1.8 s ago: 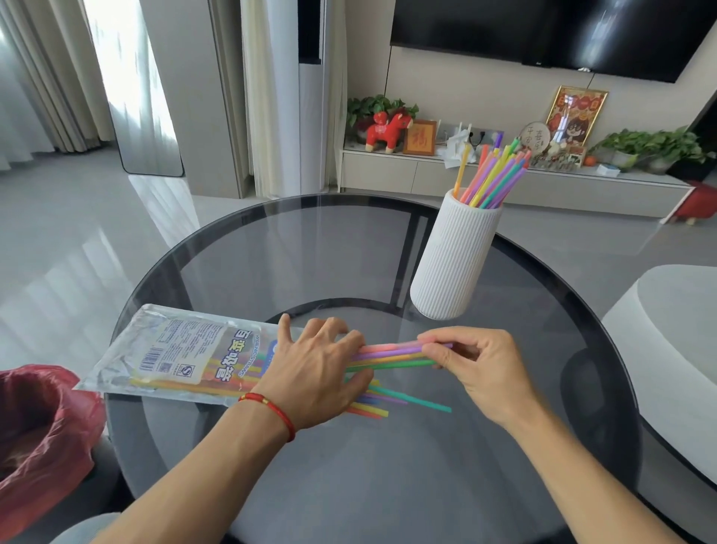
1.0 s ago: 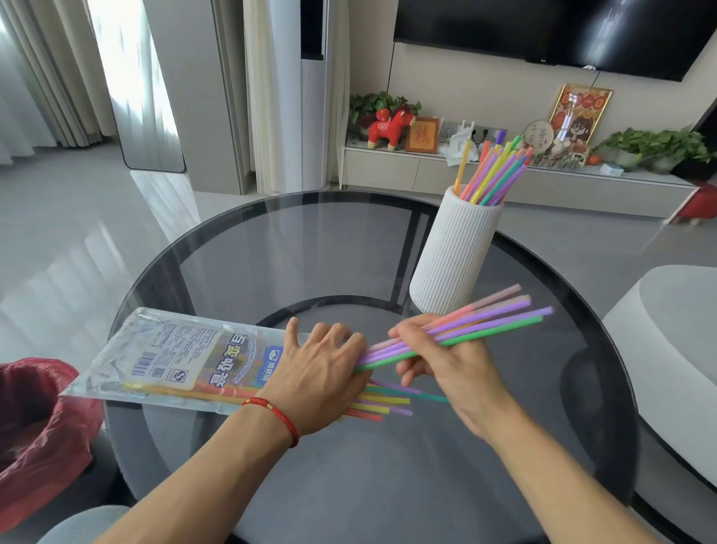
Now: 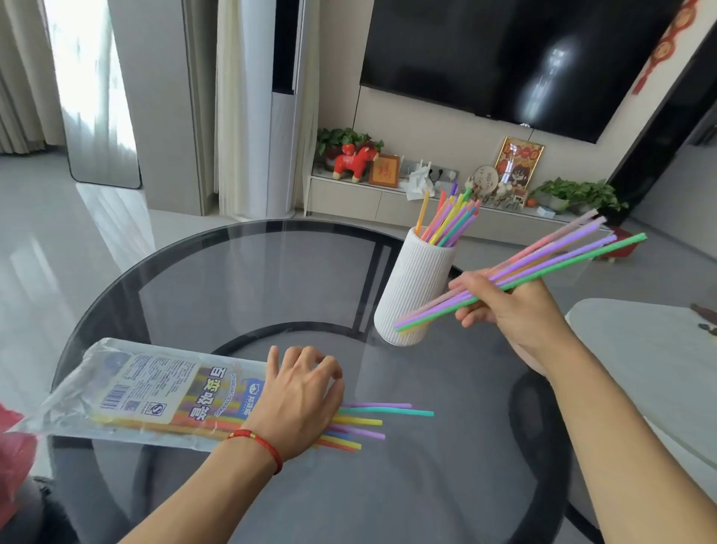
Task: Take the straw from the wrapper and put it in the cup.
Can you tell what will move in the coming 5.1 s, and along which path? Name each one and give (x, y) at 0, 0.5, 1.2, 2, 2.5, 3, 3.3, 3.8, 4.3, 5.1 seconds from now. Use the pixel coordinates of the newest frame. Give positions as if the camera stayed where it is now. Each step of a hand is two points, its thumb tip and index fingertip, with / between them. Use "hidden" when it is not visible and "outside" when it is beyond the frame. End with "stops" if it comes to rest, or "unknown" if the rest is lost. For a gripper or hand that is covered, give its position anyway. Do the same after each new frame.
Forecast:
clear plastic straw wrapper: (174, 395) (175, 393) (180, 390) (182, 388) (190, 371) (192, 370) (190, 373) (188, 378) (181, 383) (188, 388)
bunch of pink, purple and green straws: (515, 275) (511, 175) (444, 217) hidden hidden hidden hidden hidden hidden hidden
bunch of yellow, purple and teal straws: (353, 418) (353, 418) (353, 418) (353, 418) (333, 394) (343, 382) (357, 394) (402, 367) (519, 312) (484, 338)
left hand: (340, 375)/(337, 377) (336, 373)/(336, 372) (339, 372)/(338, 365) (320, 466)/(322, 357) (290, 422)/(319, 350) (280, 424)/(333, 359) (346, 411)/(329, 378) (337, 377)/(319, 376) (330, 394)/(325, 388) (342, 395)/(341, 373)
right hand: (463, 277)/(453, 287) (462, 195)/(462, 207) (449, 189)/(447, 155) (458, 212)/(454, 190) (363, 380)/(353, 389) (367, 382)/(359, 392) (393, 390)/(383, 384) (380, 361)/(364, 356) (477, 298)/(470, 317) (430, 342)/(429, 364)

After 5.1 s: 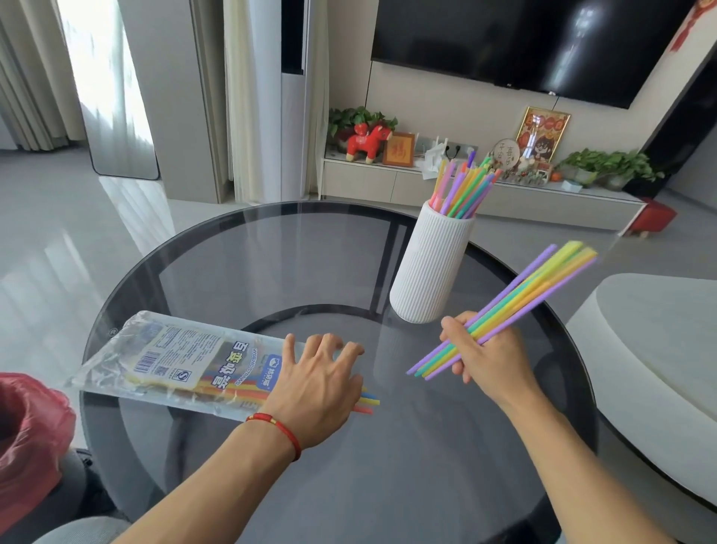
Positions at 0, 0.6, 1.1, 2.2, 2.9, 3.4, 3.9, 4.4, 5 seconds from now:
clear plastic straw wrapper: (207, 365) (210, 362) (211, 359) (210, 359) (233, 287) (221, 279) (206, 343) (192, 374) (192, 374)
bunch of yellow, purple and teal straws: (504, 308) (615, 107) (507, 110) (457, 195) hidden hidden hidden hidden hidden
bunch of orange, yellow and blue straws: (249, 394) (249, 394) (249, 394) (249, 394) (387, 379) (396, 360) (402, 338) (414, 309) (501, 267)
left hand: (358, 372)/(357, 350) (358, 357)/(362, 338) (355, 357)/(358, 337) (320, 438)/(331, 329) (361, 341)/(399, 304) (332, 336)/(393, 286) (300, 389)/(345, 291) (362, 343)/(337, 358) (354, 376)/(353, 356)
right hand: (447, 318)/(446, 340) (527, 137)/(513, 159) (454, 157)/(475, 172) (456, 196)/(448, 184) (373, 334)/(340, 352) (381, 338)/(369, 342) (447, 323)/(439, 323) (535, 281)/(471, 280) (461, 266)/(455, 302)

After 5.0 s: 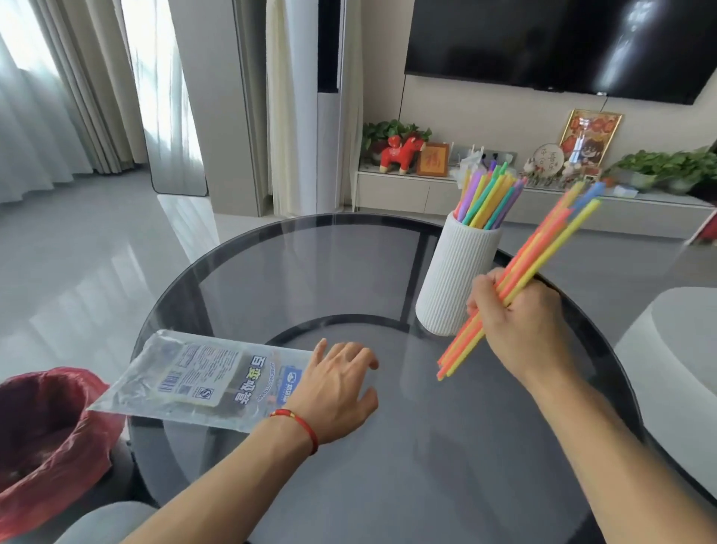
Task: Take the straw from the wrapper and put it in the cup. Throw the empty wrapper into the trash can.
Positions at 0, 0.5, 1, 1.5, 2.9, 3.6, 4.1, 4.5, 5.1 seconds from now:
clear plastic straw wrapper: (218, 381) (232, 377) (265, 253) (273, 240) (222, 370) stops
bunch of orange, yellow and blue straws: (518, 280) (469, 343) (416, 405) (407, 400) (525, 301) (542, 322) (637, 126) (543, 129) (511, 170)
left hand: (375, 387)/(375, 366) (332, 461)/(350, 340) (334, 344)/(409, 290) (340, 316)/(429, 291) (379, 354)/(399, 343) (372, 371)/(391, 354) (364, 359)/(383, 329) (357, 356)/(375, 323) (357, 363)/(377, 330)
right hand: (483, 278)/(478, 315) (439, 342)/(433, 365) (398, 375)/(376, 378) (382, 363)/(371, 363) (489, 288)/(470, 324) (506, 314)/(479, 336) (571, 137)/(538, 168) (499, 154)/(507, 186) (482, 157)/(487, 168)

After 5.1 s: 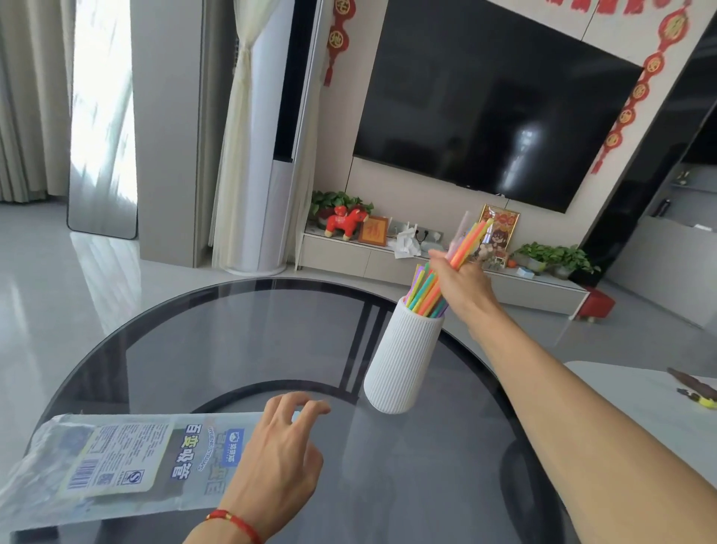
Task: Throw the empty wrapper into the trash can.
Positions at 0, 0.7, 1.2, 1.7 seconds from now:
clear plastic straw wrapper: (146, 462) (146, 462) (141, 462) outside
bunch of orange, yellow and blue straws: (450, 269) (425, 298) (429, 298) hidden
left hand: (309, 447)/(331, 411) (323, 492)/(316, 410) (298, 500)/(296, 445) outside
right hand: (428, 256)/(430, 263) (424, 277)/(430, 252) (314, 425)/(304, 420) outside

